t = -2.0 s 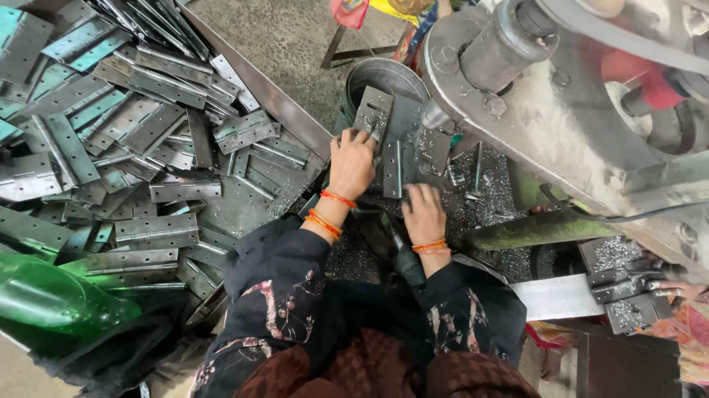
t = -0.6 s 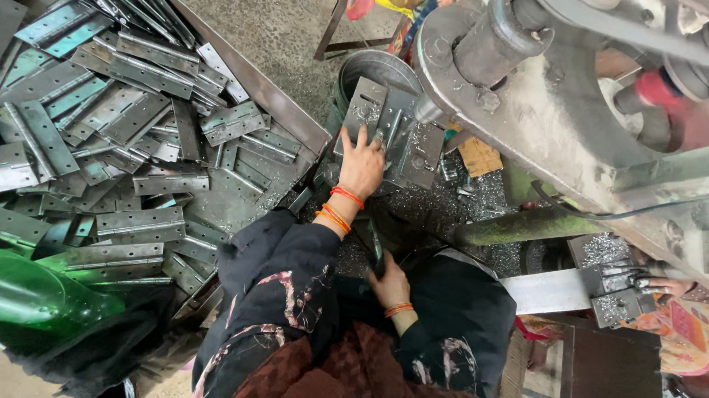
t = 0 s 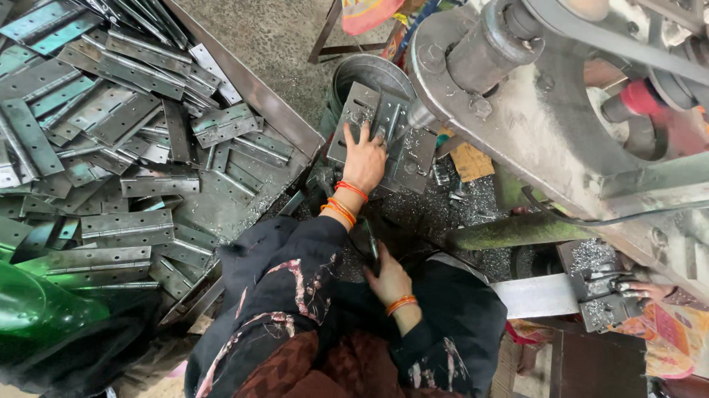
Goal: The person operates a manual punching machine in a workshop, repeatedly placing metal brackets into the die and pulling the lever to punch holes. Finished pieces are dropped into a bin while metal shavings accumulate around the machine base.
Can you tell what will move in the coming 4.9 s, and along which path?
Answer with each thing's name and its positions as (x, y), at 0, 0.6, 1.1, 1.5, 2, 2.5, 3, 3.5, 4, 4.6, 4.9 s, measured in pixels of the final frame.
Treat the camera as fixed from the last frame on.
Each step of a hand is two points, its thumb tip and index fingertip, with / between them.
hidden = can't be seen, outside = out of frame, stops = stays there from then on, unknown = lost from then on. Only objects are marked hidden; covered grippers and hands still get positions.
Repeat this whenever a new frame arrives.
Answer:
bent metal lever handle: (372, 243) (376, 240) (371, 230) (367, 225) (370, 232) (373, 231) (378, 233) (381, 232) (378, 239) (370, 240) (384, 233)
steel hinge: (391, 125) (397, 111) (393, 105) stops
steel hinge: (127, 229) (127, 229) (127, 229) (127, 229) (117, 225) (294, 160) (384, 162) (385, 153) (386, 145) (385, 142) (387, 139)
left hand: (384, 153)/(379, 147) (385, 151)/(379, 138) (338, 162)/(331, 142) (199, 226)/(196, 215) (170, 203)/(175, 199) (289, 156)/(302, 126) (373, 138)/(374, 116) (367, 178)/(371, 160) (371, 167)/(373, 156) (374, 170)/(371, 160) (375, 163)/(373, 154)
right hand: (365, 268)/(381, 241) (369, 262)/(383, 238) (370, 256)/(382, 235) (368, 249)/(379, 226) (369, 256)/(380, 232) (371, 256)/(384, 229) (370, 255)/(384, 228) (373, 250)/(386, 225) (370, 258)/(384, 234) (362, 261)/(377, 240) (378, 251)/(389, 229)

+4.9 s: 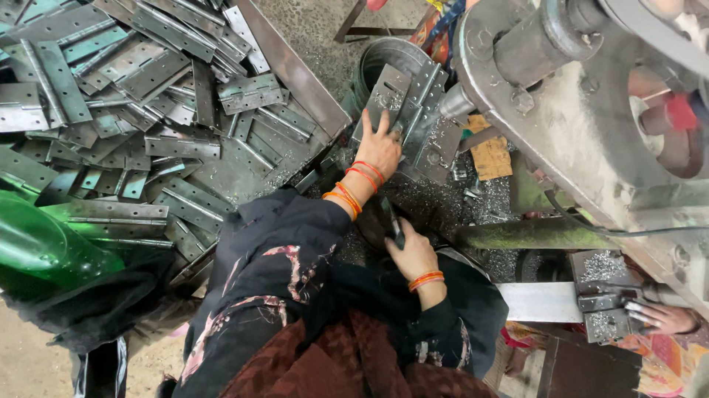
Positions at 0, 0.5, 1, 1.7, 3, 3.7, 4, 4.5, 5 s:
bent metal lever handle: (395, 224) (390, 226) (381, 234) (378, 237) (392, 228) (394, 227) (394, 227) (378, 238) (385, 235)
steel hinge: (412, 128) (414, 116) (415, 109) (420, 100) (405, 153) (406, 154) (405, 148) (408, 137) (408, 127)
left hand: (396, 152)/(394, 143) (398, 145)/(394, 139) (402, 149)/(400, 135) (404, 136)/(402, 124) (388, 163)/(397, 152) (376, 137)/(381, 123) (391, 185)/(389, 158) (387, 162)/(391, 150) (391, 153)/(390, 145)
right hand: (387, 243)/(401, 222) (382, 247)/(397, 226) (370, 254)/(388, 236) (368, 258)/(384, 240) (402, 228)/(415, 212) (410, 189)/(416, 178) (399, 205)/(406, 183) (366, 258)/(389, 235) (375, 254)/(391, 232)

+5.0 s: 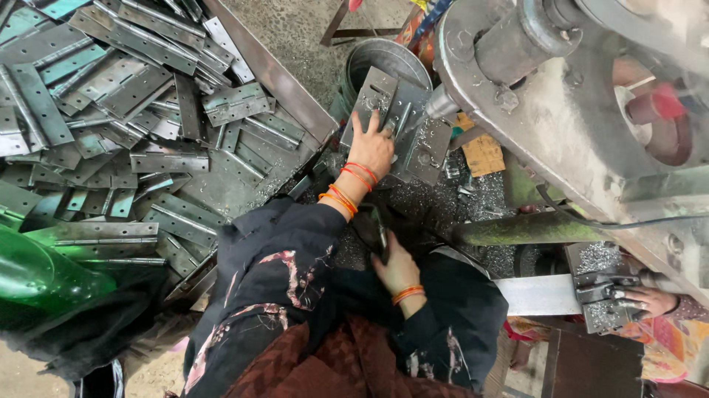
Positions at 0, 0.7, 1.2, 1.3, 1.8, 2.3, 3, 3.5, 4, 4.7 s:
steel hinge: (401, 125) (413, 109) (413, 102) (415, 99) stops
steel hinge: (170, 161) (170, 161) (170, 161) (170, 161) (170, 161) (169, 154) (201, 156) (380, 152) (392, 149) (404, 128)
left hand: (386, 151)/(384, 144) (403, 143)/(398, 132) (401, 144)/(395, 127) (402, 142)/(396, 122) (348, 142)/(340, 124) (192, 168)/(187, 160) (207, 162)/(208, 158) (373, 136)/(375, 123) (381, 180)/(382, 149) (381, 157)/(384, 143)

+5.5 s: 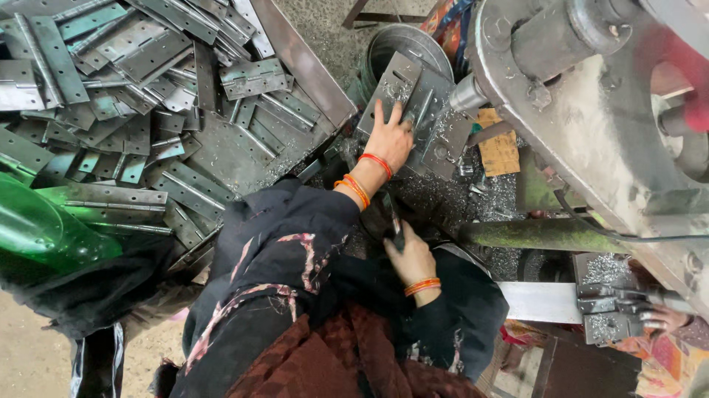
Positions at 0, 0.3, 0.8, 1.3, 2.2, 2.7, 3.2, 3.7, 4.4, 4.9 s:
bent metal lever handle: (395, 221) (380, 234) (392, 224) (393, 226) (394, 225) (398, 221) (398, 221) (401, 216) (393, 231) (401, 219)
steel hinge: (422, 112) (425, 105) (432, 99) (429, 99) (413, 172) (419, 155) (415, 143) (417, 138) (424, 126) (426, 127)
left hand: (407, 143)/(403, 136) (414, 137)/(410, 128) (417, 135)/(413, 116) (411, 137)/(409, 123) (399, 170)/(408, 158) (389, 130)/(393, 111) (403, 175)/(399, 149) (396, 166)/(400, 143) (406, 161)/(410, 138) (401, 160)/(408, 138)
right hand: (384, 245)/(401, 224) (372, 249)/(391, 227) (384, 243)/(400, 223) (383, 247)/(400, 228) (406, 225)/(423, 203) (438, 180)/(447, 171) (406, 216)/(421, 191) (393, 239)/(411, 214) (380, 251)/(403, 231) (390, 242)/(409, 221)

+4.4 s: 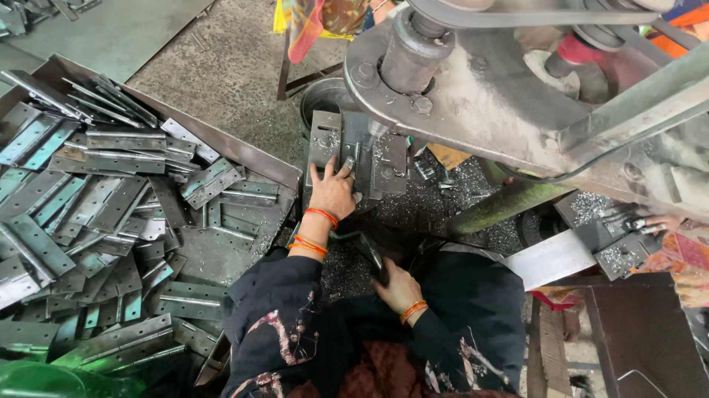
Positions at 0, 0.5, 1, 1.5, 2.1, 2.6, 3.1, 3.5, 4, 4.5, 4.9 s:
bent metal lever handle: (376, 259) (377, 246) (377, 242) (372, 254) (367, 256) (365, 265) (362, 243) (358, 245) (363, 247) stops
steel hinge: (357, 161) (360, 162) (357, 159) (357, 153) (353, 140) (354, 131) stops
steel hinge: (192, 301) (192, 301) (192, 301) (192, 301) (192, 301) (192, 301) (192, 301) (190, 305) (211, 241) (344, 187) (347, 182)
left hand: (357, 195)/(352, 175) (353, 196)/(351, 176) (348, 188)/(347, 173) (349, 179)/(344, 173) (351, 181)/(346, 170) (350, 171)/(344, 162) (271, 221)/(262, 210) (192, 299)/(199, 283) (200, 245)/(209, 223) (334, 175)/(329, 154) (349, 216)/(342, 195)
right hand: (372, 282)/(384, 255) (376, 270)/(385, 244) (378, 265)/(383, 242) (371, 275)/(380, 249) (365, 282)/(375, 258) (364, 287)/(373, 262) (370, 265)/(375, 243) (366, 266)/(372, 242) stops

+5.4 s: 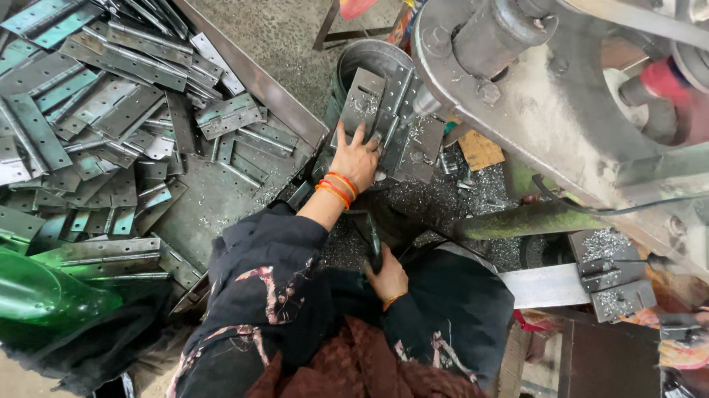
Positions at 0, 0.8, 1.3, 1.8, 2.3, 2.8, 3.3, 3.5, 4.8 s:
bent metal lever handle: (374, 240) (384, 219) (385, 218) (383, 216) (381, 218) (386, 219) stops
right hand: (366, 261)/(384, 238) (378, 253)/(394, 231) (378, 254)/(394, 233) (375, 252)/(392, 230) (372, 256)/(394, 228) stops

